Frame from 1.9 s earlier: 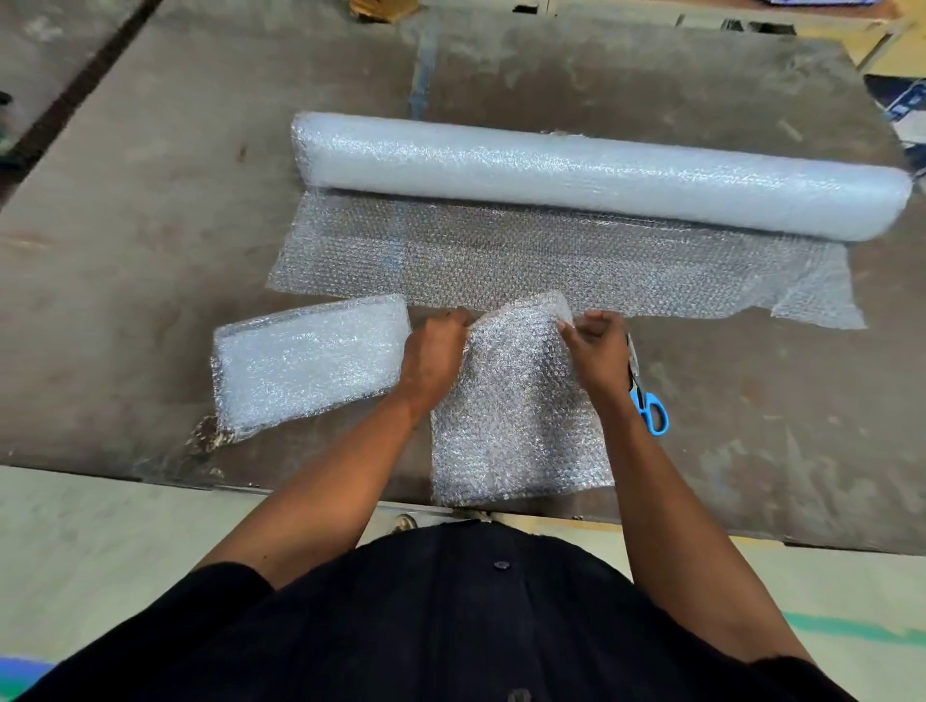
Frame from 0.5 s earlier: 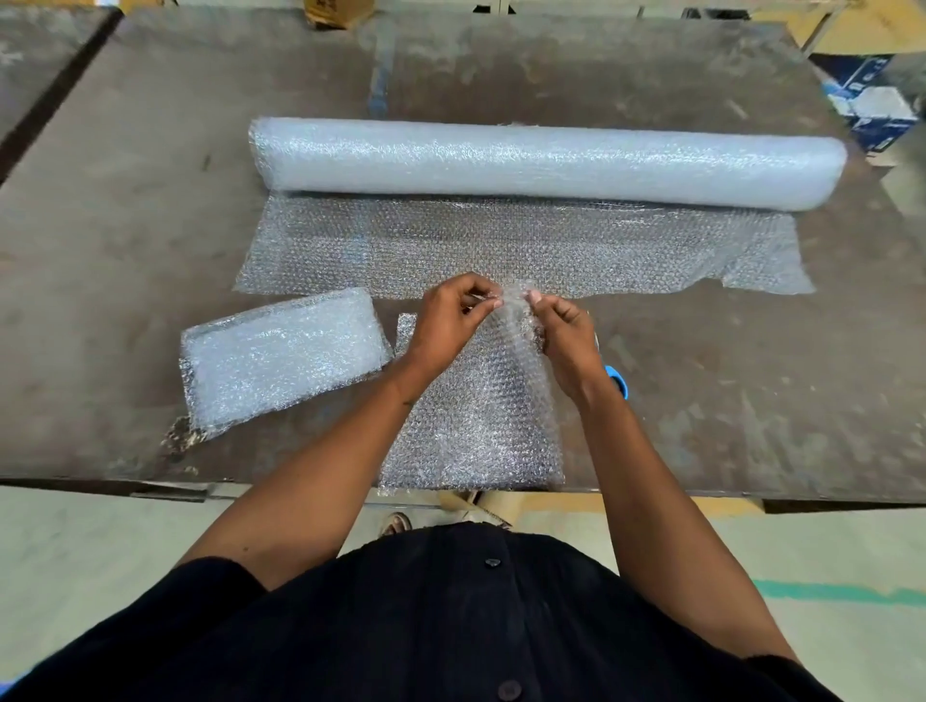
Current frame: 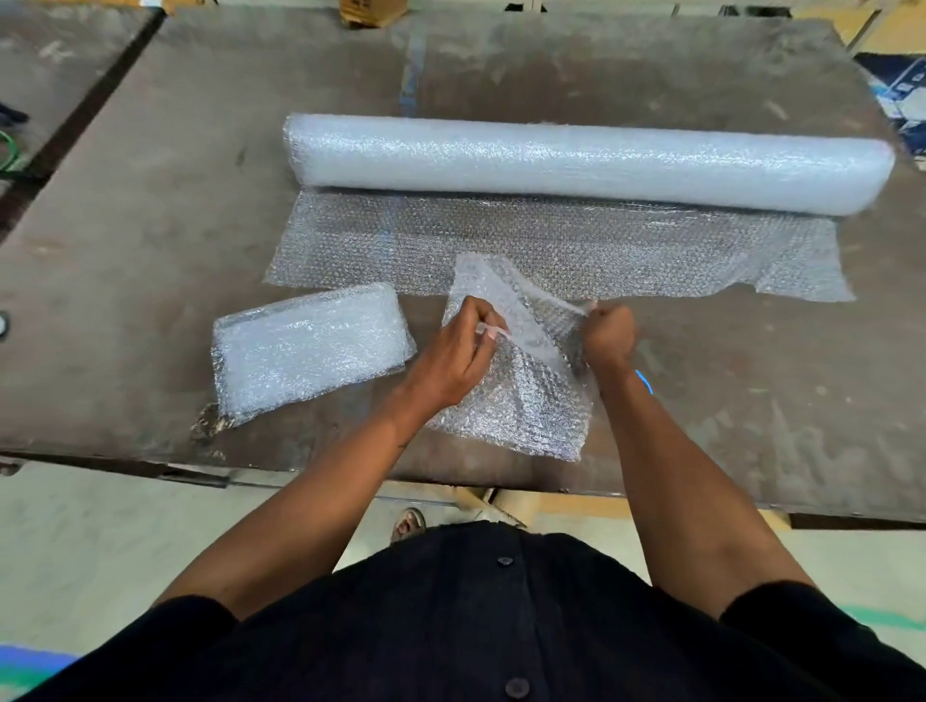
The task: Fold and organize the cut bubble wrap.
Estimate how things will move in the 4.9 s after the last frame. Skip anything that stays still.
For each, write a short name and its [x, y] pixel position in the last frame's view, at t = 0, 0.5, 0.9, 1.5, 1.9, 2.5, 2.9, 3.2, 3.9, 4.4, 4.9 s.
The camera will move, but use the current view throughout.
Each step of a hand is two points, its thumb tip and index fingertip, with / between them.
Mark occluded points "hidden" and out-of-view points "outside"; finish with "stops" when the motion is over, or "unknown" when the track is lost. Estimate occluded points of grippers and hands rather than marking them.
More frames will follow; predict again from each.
cut bubble wrap sheet: [518, 373] [502, 385] [496, 382] [500, 401] [497, 402] [498, 399] [481, 396] [480, 397] [484, 413] [482, 411] [456, 359]
cut bubble wrap sheet: hidden hidden hidden hidden hidden [508, 309] [504, 318] [499, 323] [495, 330] [505, 338] [436, 378]
left hand: [496, 328]/[493, 323] [520, 326]/[514, 314] [489, 351]/[498, 309] [488, 338]/[490, 319] [482, 313]/[475, 328] [446, 312]/[467, 307] [448, 303]/[463, 303] [445, 309]/[460, 303] [477, 383]/[496, 346] [483, 361]/[492, 358] [452, 384]/[428, 389]
right hand: [598, 316]/[593, 325] [490, 375]/[501, 324] [534, 337]/[530, 339] [501, 345]/[499, 296] [497, 317]/[501, 325] [514, 372]/[497, 365] [496, 395]/[484, 385] [477, 423]/[463, 405] [502, 382]/[511, 364] [489, 399]/[493, 394] [470, 316]/[465, 310]

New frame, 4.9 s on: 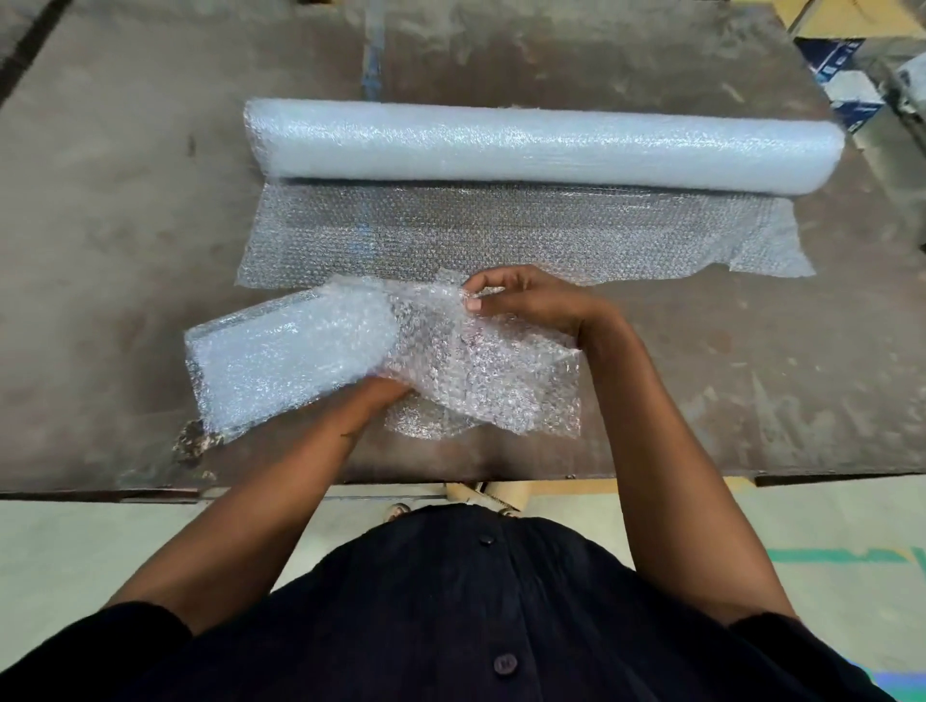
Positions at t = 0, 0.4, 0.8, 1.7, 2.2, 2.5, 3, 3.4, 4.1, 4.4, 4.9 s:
cut bubble wrap sheet: [456, 355] [322, 357] [307, 347] [313, 353] [292, 355] stops
cut bubble wrap sheet: [451, 412] [451, 412] [451, 412] [451, 412] [449, 355] [466, 365] [512, 372] [509, 375] [498, 369] [496, 377] [497, 383]
left hand: [457, 381]/[430, 388] [269, 276]/[300, 290] [221, 327]/[211, 335] [268, 349]/[243, 314] [350, 317]/[335, 284] [446, 304]/[447, 262] [467, 313]/[460, 295] [470, 315]/[472, 289] [420, 368]/[438, 352] [419, 410]/[430, 383] [419, 375]/[420, 353]
right hand: [476, 313]/[469, 306] [374, 317]/[377, 308] [344, 301]/[359, 302] [310, 332]/[316, 295] [443, 309]/[462, 295] [526, 346]/[544, 328] [583, 319]/[576, 293] [572, 319]/[562, 303] [553, 393]/[539, 383] [545, 398]/[538, 392] [532, 353]/[544, 345]

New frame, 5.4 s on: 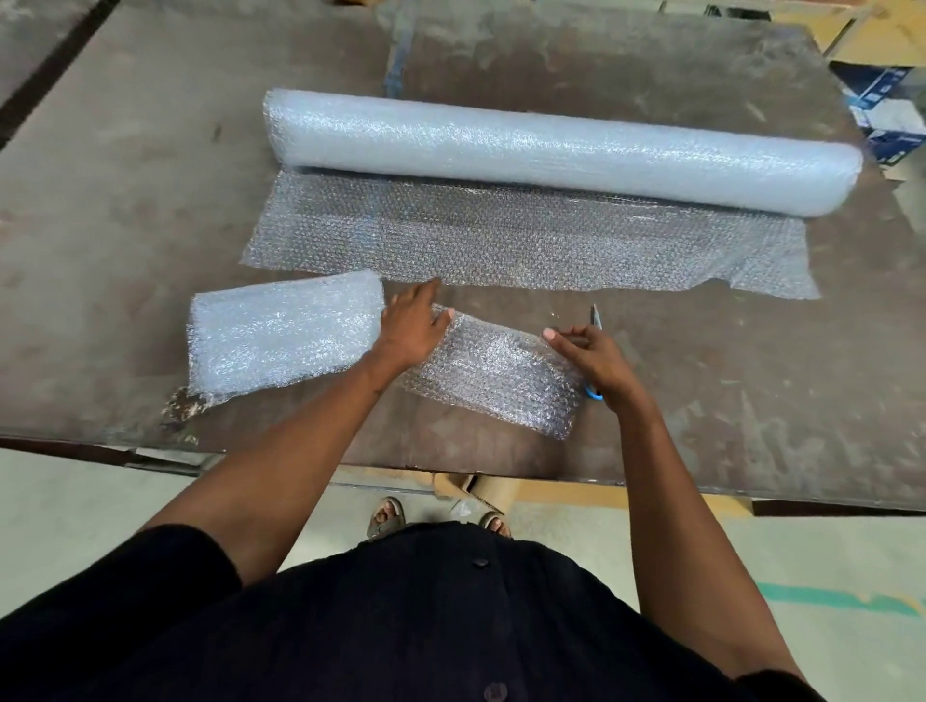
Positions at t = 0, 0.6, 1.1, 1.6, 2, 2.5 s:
cut bubble wrap sheet: [495, 371] [502, 350] [401, 322] [284, 322] [273, 326] [272, 327]
left hand: [449, 316]/[434, 284] [451, 312]/[438, 303] [335, 287]/[325, 260] [209, 317]/[193, 285] [261, 316]/[256, 281] [258, 321]/[234, 283]
right hand: [542, 342]/[555, 340] [563, 330]/[569, 346] [472, 295]/[475, 305] [359, 271]/[376, 261] [282, 309]/[293, 277] [323, 300]/[337, 269]

